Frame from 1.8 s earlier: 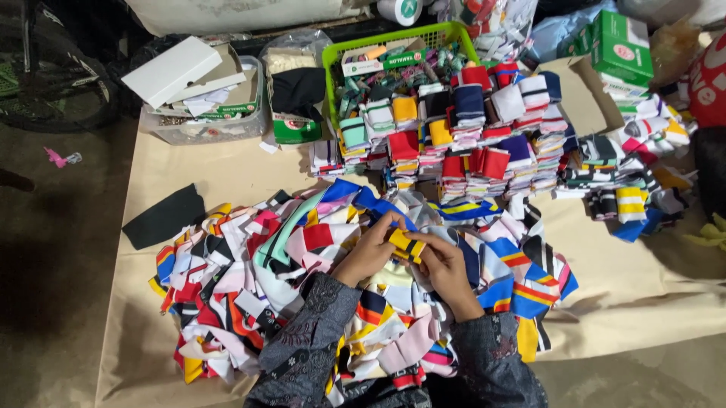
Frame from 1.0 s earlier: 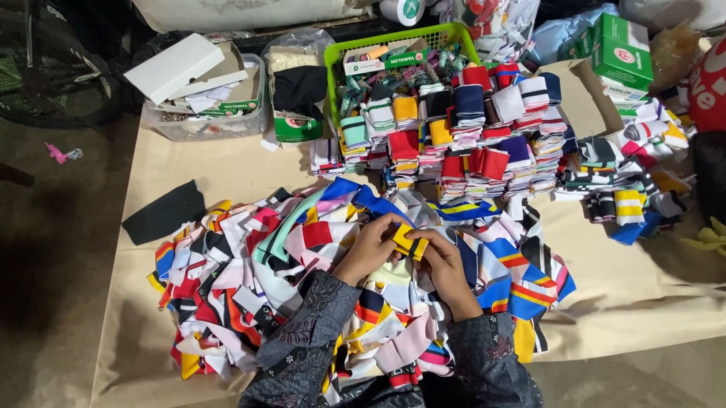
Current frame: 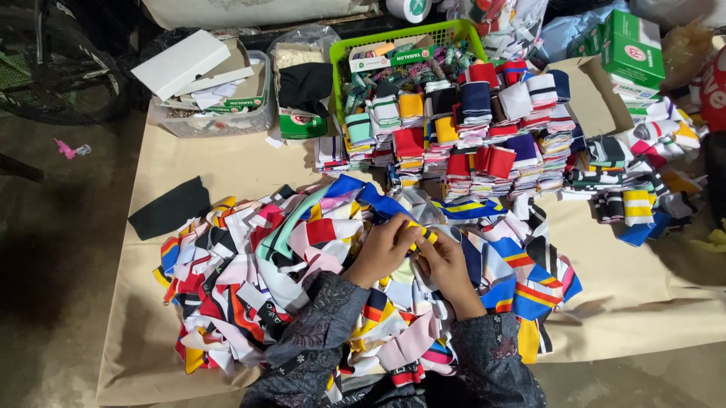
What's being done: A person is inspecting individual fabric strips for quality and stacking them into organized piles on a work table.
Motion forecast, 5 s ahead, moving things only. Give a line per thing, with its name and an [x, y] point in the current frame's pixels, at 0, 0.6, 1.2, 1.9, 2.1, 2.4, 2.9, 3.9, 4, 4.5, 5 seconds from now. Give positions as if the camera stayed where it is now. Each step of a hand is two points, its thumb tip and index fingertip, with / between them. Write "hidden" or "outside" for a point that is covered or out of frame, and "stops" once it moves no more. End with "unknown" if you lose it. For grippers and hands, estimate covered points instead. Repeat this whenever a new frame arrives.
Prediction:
yellow fabric strip with dark stripes: [421, 233] [425, 227] [409, 217] [346, 190] [384, 164] [412, 136] stops
left hand: [418, 229]/[416, 228] [418, 230]/[412, 236] [400, 219]/[397, 228] [340, 188]/[335, 186] [381, 164]/[376, 161] [409, 130]/[403, 130] [405, 135]/[394, 138] [428, 173]/[427, 144] [427, 195]/[423, 170] [375, 232]/[376, 230] [372, 226]/[371, 229]
right hand: [420, 237]/[413, 243] [423, 234]/[418, 234] [411, 225]/[405, 223] [398, 222]/[394, 219] [397, 224]/[395, 221] [397, 225]/[394, 219] [395, 226]/[391, 220] [398, 226]/[392, 223] [396, 225]/[389, 226] [398, 229]/[394, 224] [399, 227]/[395, 222]

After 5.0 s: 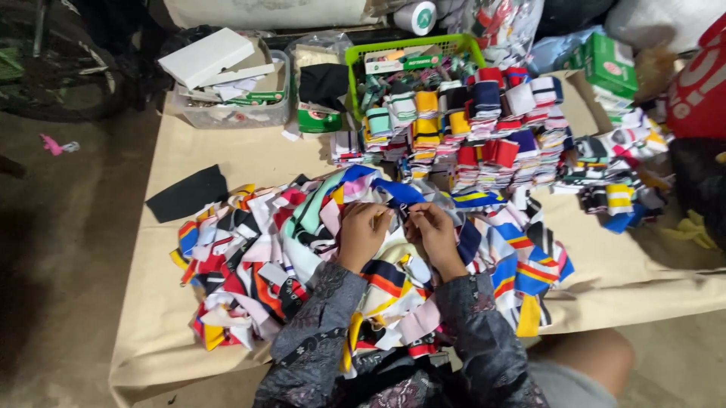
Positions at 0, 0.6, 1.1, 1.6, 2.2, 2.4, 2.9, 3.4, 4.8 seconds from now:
royal blue fabric strip: [399, 192] [419, 202] [370, 181] [370, 181] [370, 181] [370, 181] [416, 215] [459, 210] [442, 168]
mint green fabric strip: [310, 209] [310, 209] [310, 209] [310, 209] [310, 209] [310, 209] [310, 209] [310, 209] [361, 196]
left hand: [391, 210]/[390, 213] [389, 201]/[388, 206] [417, 222]/[402, 188] [412, 222]/[397, 218] [409, 218]/[397, 219] [407, 217]/[396, 218] [397, 206]/[393, 204] [373, 215]/[384, 201] [372, 203]/[368, 203]
right hand: [413, 214]/[409, 209] [415, 213]/[427, 198] [430, 212]/[421, 211] [419, 214]/[414, 216] [415, 230]/[410, 223] [418, 225]/[413, 218] [431, 229]/[426, 226] [518, 237]/[513, 235] [458, 218]/[446, 209]

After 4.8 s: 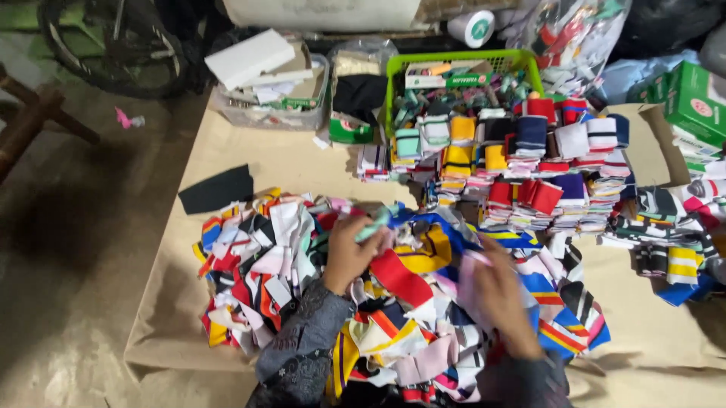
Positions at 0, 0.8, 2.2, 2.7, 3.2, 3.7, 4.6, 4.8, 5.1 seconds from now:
pink and white fabric strip: [471, 278] [479, 262] [489, 302] [567, 316] [605, 327] [469, 323] [499, 286] [458, 275] [460, 307]
mint green fabric strip: [370, 228] [342, 247] [335, 215] [332, 210] stops
left hand: [385, 232]/[381, 230] [357, 251]/[346, 253] [339, 235]/[330, 201] [428, 268]/[427, 228] [395, 224]/[377, 209] [454, 339]/[467, 306] [402, 280]/[401, 276] [430, 282]/[426, 279] [464, 324]/[459, 299]
right hand: [476, 262]/[466, 248] [484, 251]/[478, 272] [511, 289]/[502, 298] [639, 318]/[619, 287] outside [497, 319]/[483, 305] [604, 312]/[601, 296] [508, 309]/[531, 279] [482, 314]/[472, 293]

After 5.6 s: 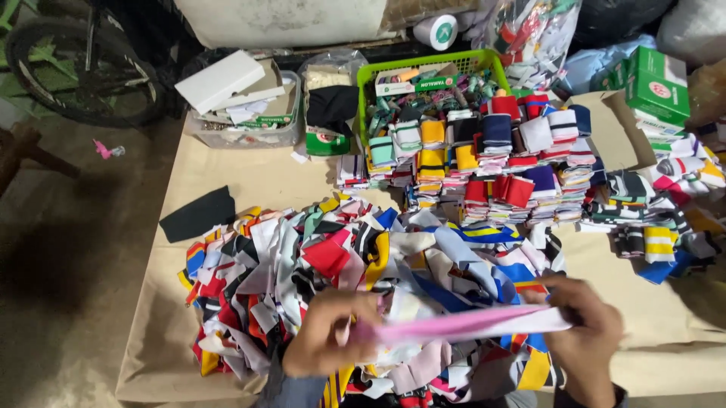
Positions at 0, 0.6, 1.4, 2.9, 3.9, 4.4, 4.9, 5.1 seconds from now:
pink and white fabric strip: [465, 325] [482, 314] [450, 304] [475, 259] [401, 271] [381, 274] [396, 287] [379, 262]
left hand: [375, 346]/[379, 335] [483, 358]/[465, 290] [406, 294]/[400, 265] [435, 299]/[449, 303] [390, 262]/[388, 232] [333, 256]/[332, 251] [401, 258]/[392, 264] [364, 229]/[352, 234]
right hand: [522, 300]/[540, 302] [484, 318]/[474, 309] [477, 305]/[480, 288] [515, 252]/[513, 243] [423, 312]/[425, 320] [395, 275]/[396, 290] [393, 289]/[395, 288] [390, 268]/[399, 277]

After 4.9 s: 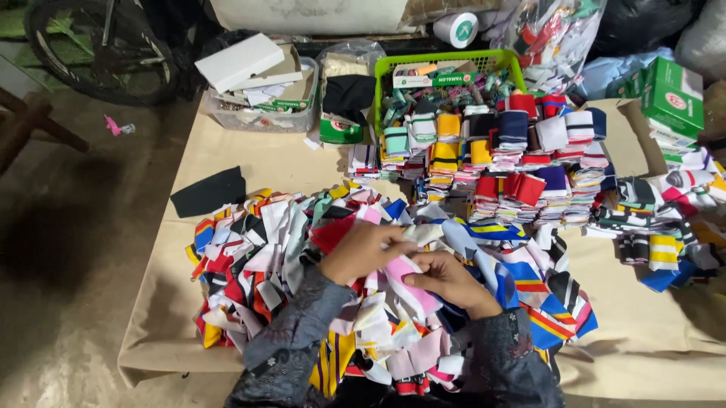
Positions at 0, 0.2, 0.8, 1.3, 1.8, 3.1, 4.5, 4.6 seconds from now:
pink and white fabric strip: [406, 279] [391, 253] [410, 245] [405, 239] [422, 228] [423, 231] [457, 233] [453, 235]
left hand: [414, 251]/[404, 256] [378, 219]/[366, 224] [407, 237]/[410, 230] [408, 247]/[409, 239] [404, 220]/[403, 218] [431, 234]/[431, 226] [420, 239]/[414, 232] [412, 237]/[405, 233]
right hand: [403, 281]/[404, 280] [402, 259]/[410, 269] [417, 242]/[415, 242] [416, 245]/[418, 242] [434, 230]/[435, 232] [431, 235]/[426, 232] [517, 232]/[506, 240] [523, 232]/[511, 240]

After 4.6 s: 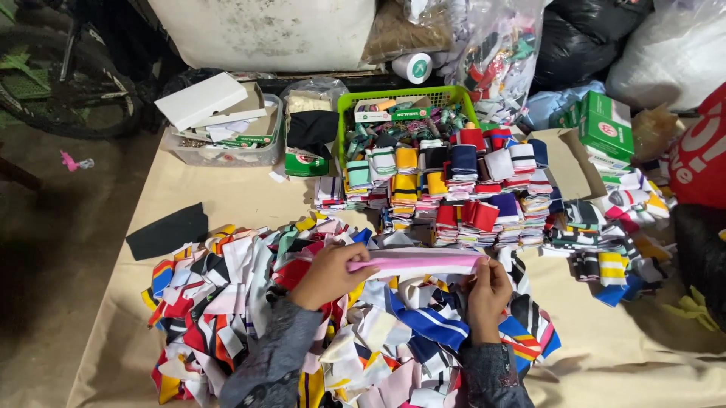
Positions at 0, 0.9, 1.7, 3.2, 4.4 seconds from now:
pink and white fabric strip: [415, 264] [382, 275] [385, 296] [418, 275] [423, 276]
left hand: [374, 269]/[367, 266] [288, 288]/[282, 284] [318, 291]/[321, 283] [318, 258]/[321, 250] [334, 257]/[336, 257]
right hand: [482, 257]/[471, 265] [483, 268]/[478, 269] [472, 310]/[462, 320] [523, 283]/[517, 283] [513, 274]/[507, 278]

